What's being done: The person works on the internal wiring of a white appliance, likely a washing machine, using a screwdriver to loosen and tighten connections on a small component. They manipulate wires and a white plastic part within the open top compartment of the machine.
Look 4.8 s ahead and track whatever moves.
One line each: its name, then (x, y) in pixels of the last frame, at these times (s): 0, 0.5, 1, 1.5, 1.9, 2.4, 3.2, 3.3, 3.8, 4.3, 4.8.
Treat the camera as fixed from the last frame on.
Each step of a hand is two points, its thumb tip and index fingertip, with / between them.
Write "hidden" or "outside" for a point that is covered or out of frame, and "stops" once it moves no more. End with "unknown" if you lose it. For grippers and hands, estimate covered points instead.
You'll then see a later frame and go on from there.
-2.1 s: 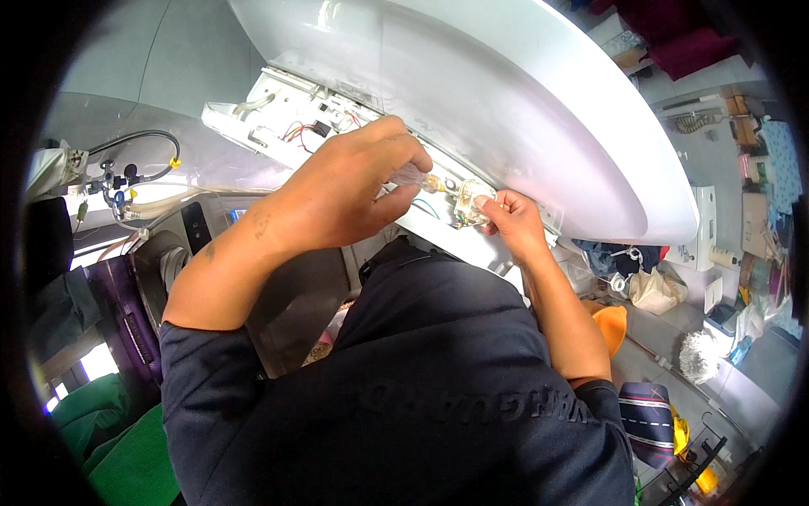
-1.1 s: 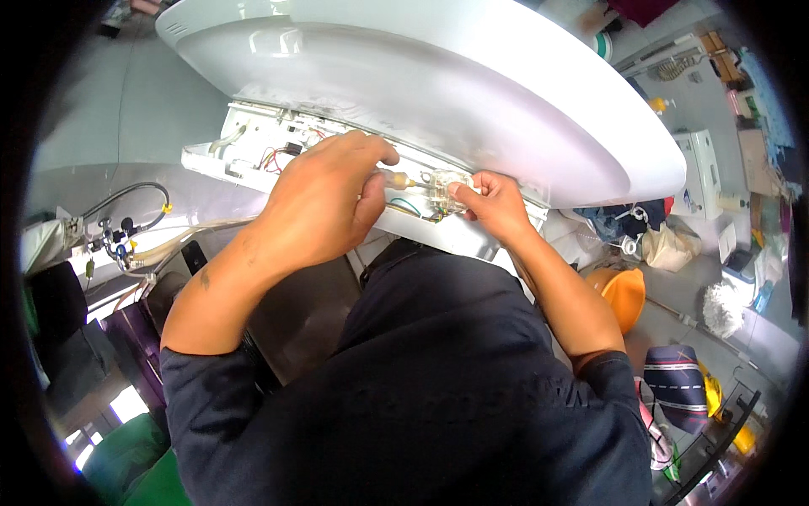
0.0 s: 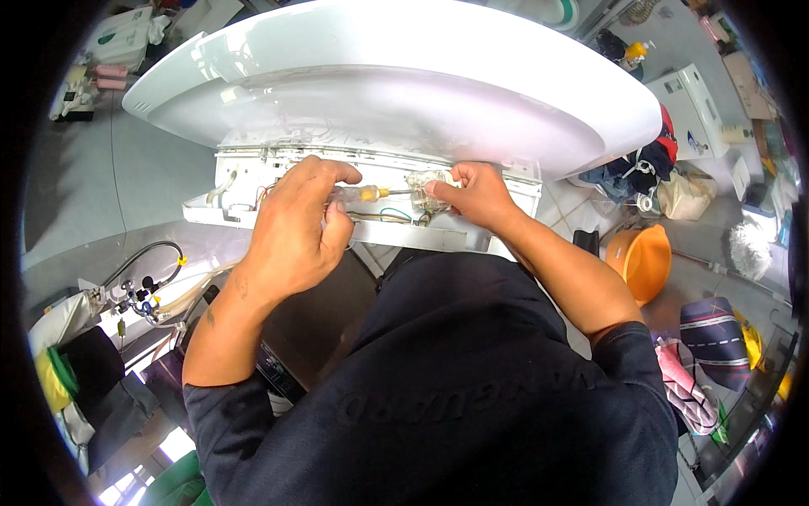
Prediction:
left hand: (342, 192)/(349, 176) (344, 195)/(343, 167) (335, 193)/(341, 169) (331, 215)/(369, 182) (339, 188)/(340, 164) (333, 205)/(351, 184) (344, 183)/(348, 159) (345, 185)/(351, 162) (340, 188)/(349, 160) (336, 186)/(340, 177) (332, 196)/(337, 183)

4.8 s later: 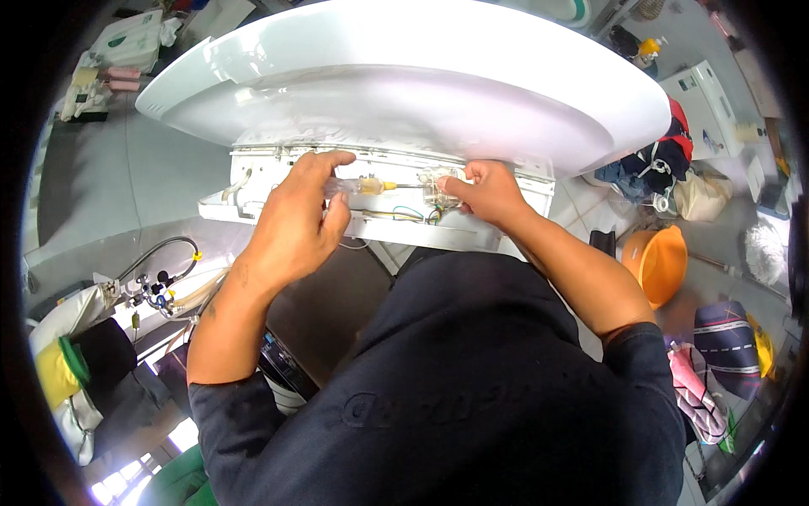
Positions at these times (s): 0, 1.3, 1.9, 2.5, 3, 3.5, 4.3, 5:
screwdriver with clear and yellow handle: (370, 186) (363, 173) (381, 171) stops
clear plastic timer switch with white knob: (440, 188) (455, 186) (472, 184) (477, 180) (495, 172) (545, 161) (541, 169) (548, 166)
power cord with greenish plug: (135, 321) (135, 321) (135, 321) (135, 321) (146, 342) (121, 319) (126, 313) hidden
left hand: (343, 192)/(348, 179) (340, 172)/(351, 158) (370, 166)/(371, 152) (184, 320)/(190, 314) (170, 324)/(171, 325) (124, 319)/(124, 311) (140, 319)/(145, 324) (125, 333)/(127, 333)
right hand: (439, 182)/(471, 190) (456, 188)/(467, 187) (480, 178)/(484, 183) (480, 173)/(483, 177) (503, 173)/(504, 168) (565, 160)/(567, 166) (557, 169)/(553, 169) (561, 169)/(563, 171)

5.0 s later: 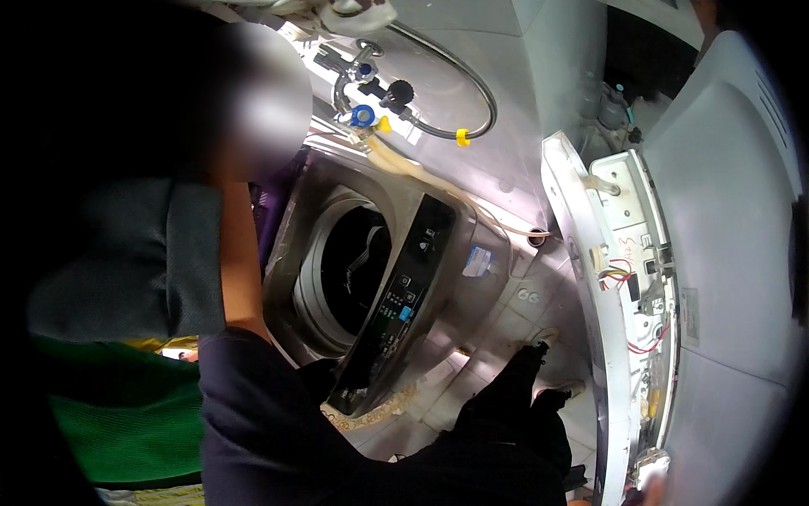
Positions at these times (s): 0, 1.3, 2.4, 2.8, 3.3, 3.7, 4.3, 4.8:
clear plastic timer switch with white knob: (651, 467) (648, 462) (645, 453) (643, 448) (643, 455) stops
left hand: (256, 59)/(258, 60) (275, 26)/(276, 26) unknown
right hand: (651, 483)/(648, 477) (652, 475)/(651, 467) (648, 459)/(643, 460) (642, 455)/(645, 448) (643, 469)/(641, 456) (647, 484)/(648, 469) (647, 461)/(631, 460) (652, 458)/(633, 461)

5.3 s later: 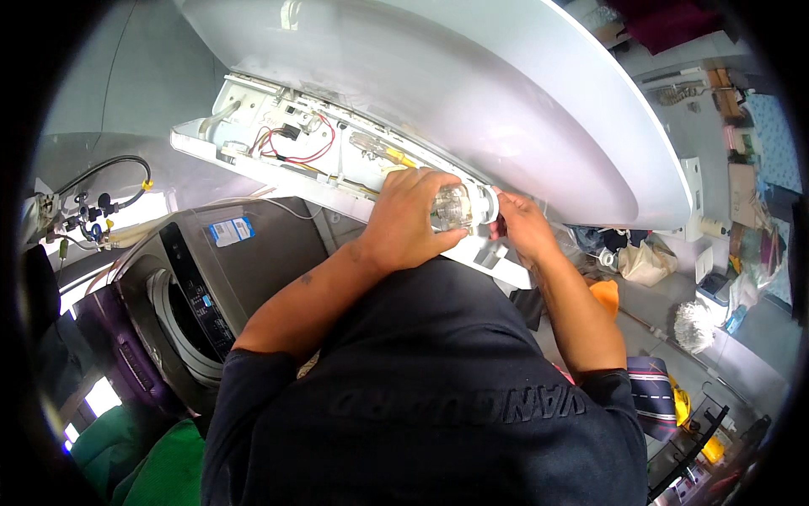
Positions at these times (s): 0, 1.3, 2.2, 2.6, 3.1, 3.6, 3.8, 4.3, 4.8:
clear plastic timer switch with white knob: (463, 206) (456, 206) (457, 209) (457, 209) (450, 206) (441, 197) (434, 191) (430, 185) (439, 184)
left hand: (458, 230)/(456, 180) (453, 229)/(457, 181) (452, 232)/(458, 182) (452, 232)/(457, 182) (446, 230)/(453, 181) (436, 221)/(436, 171) (431, 218)/(428, 167) (425, 210)/(424, 159) (456, 199)/(424, 172)
right hand: (492, 188)/(481, 213) (489, 187)/(479, 219) (486, 190)/(477, 215) (485, 191)/(470, 203) (480, 195)/(472, 207) (475, 184)/(465, 204) (480, 190)/(469, 192) (452, 226)/(466, 176) (440, 223)/(463, 178)

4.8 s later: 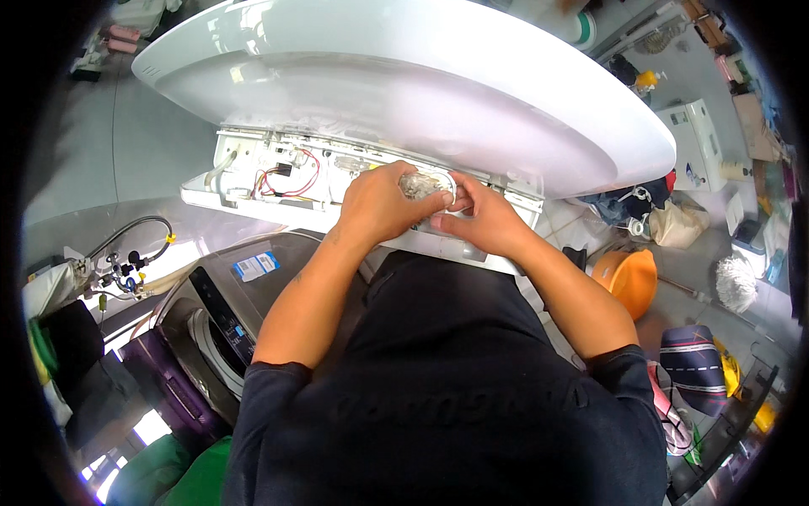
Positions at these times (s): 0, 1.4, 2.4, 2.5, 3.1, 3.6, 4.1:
left hand: (442, 199)/(410, 179) (419, 209)/(430, 182) (423, 218)/(432, 167) (422, 218)/(432, 168) (423, 219)/(432, 168) (419, 214)/(425, 169) (413, 211)/(421, 164)
right hand: (433, 225)/(453, 176) (441, 197)/(443, 184) (442, 176)/(440, 192) (442, 177)/(440, 192) (449, 172)/(442, 192) (452, 167)/(442, 191) (458, 165)/(445, 184)

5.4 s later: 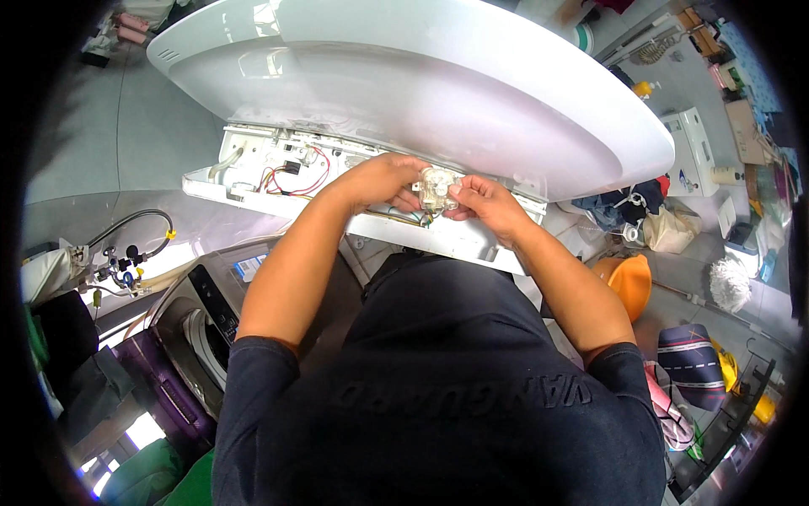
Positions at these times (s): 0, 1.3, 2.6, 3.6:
right hand: (448, 186)/(446, 194) (444, 203)/(444, 195) (444, 188)/(440, 193) (443, 184)/(440, 199)

